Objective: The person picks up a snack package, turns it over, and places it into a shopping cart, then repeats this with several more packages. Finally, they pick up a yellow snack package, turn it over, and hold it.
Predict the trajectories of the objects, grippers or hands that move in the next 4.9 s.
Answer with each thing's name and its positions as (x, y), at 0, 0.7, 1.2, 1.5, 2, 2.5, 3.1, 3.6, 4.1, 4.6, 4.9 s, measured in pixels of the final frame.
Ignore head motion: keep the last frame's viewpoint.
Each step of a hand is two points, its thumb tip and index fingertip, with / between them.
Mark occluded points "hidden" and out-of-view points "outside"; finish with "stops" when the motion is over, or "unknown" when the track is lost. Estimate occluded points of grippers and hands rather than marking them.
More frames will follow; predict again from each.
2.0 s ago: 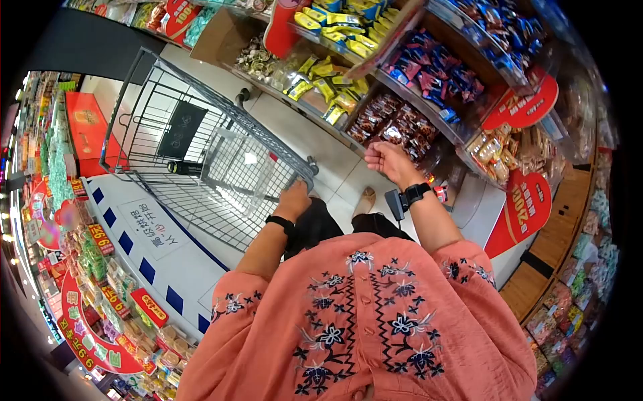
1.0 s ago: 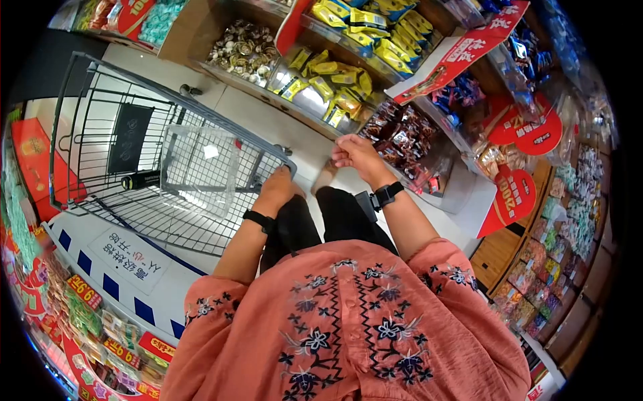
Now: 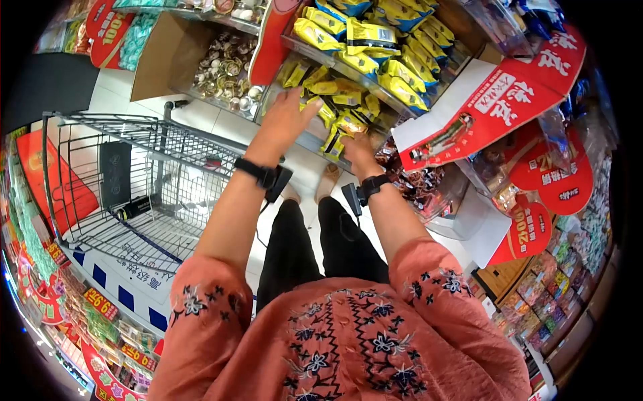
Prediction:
bunch of yellow snack packages: (337, 108) (339, 113) (339, 116) (336, 120) (339, 118) (343, 123) (349, 124) (335, 138) (180, 198) (195, 192) (200, 192)
left hand: (319, 103)/(297, 90) (338, 78)/(323, 57) (337, 91)/(327, 72) (336, 92)/(333, 87) (343, 89)/(338, 87) (355, 101)/(355, 106) (358, 113)/(358, 111) (319, 149)/(312, 121) (153, 219)/(158, 203) (163, 194)/(179, 190) (172, 193)/(184, 190)
right hand: (341, 138)/(345, 136) (341, 124)/(340, 129) (349, 117)/(352, 126) (360, 114)/(351, 124) (365, 114)/(349, 121) (372, 115)/(352, 112) (378, 120)/(359, 112) (353, 133)/(332, 122) (172, 184)/(163, 189) (184, 173)/(180, 182) (187, 173)/(185, 182)

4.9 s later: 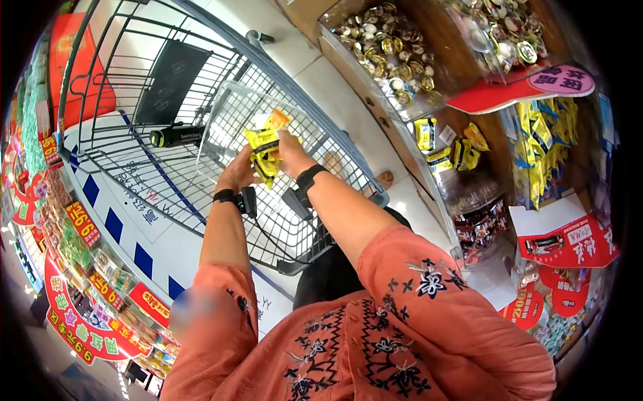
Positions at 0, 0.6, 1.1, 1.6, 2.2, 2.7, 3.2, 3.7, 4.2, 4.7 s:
bunch of yellow snack packages: (455, 150) (455, 150) (461, 153) (464, 157) (437, 151) (446, 154) (474, 159) (349, 172) (259, 148) (260, 146)
left hand: (253, 144)/(264, 144) (421, 168)/(405, 147) (485, 143)/(475, 118) (494, 147)/(481, 141) (448, 142)/(434, 126) (471, 146)/(451, 139) (498, 163)/(478, 147) (355, 198)/(330, 161) (242, 145)/(247, 144) (258, 152)/(250, 159)
right hand: (280, 127)/(268, 135) (453, 177)/(437, 182) (471, 163)/(460, 163) (487, 160)/(475, 152) (455, 158)/(450, 159) (467, 162)/(455, 155) (491, 174)/(480, 163) (381, 203)/(388, 168) (259, 148)/(270, 136) (270, 145)/(282, 141)

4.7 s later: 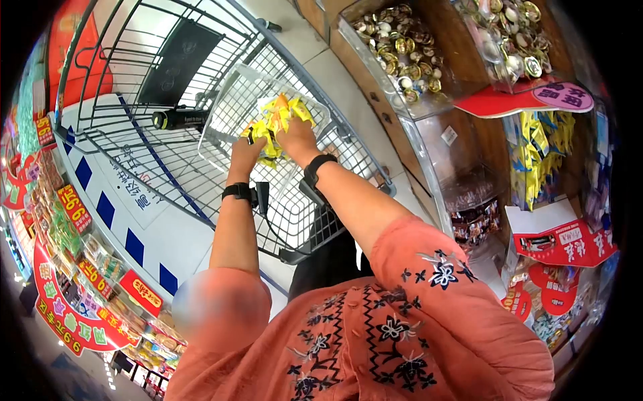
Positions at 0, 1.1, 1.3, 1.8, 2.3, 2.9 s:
single yellow snack package: hidden (384, 238) (442, 268) (499, 309) (518, 303) (528, 287)
left hand: (267, 138)/(257, 145) (377, 228)/(397, 210) (446, 255)/(460, 248) (488, 334)/(504, 289) (512, 320)/(519, 269) (521, 288)/(517, 268)
right hand: (281, 131)/(292, 128) (442, 232)/(427, 203) (482, 261)/(468, 243) (528, 304)/(519, 287) (526, 317)/(543, 283) (531, 307)/(552, 268)

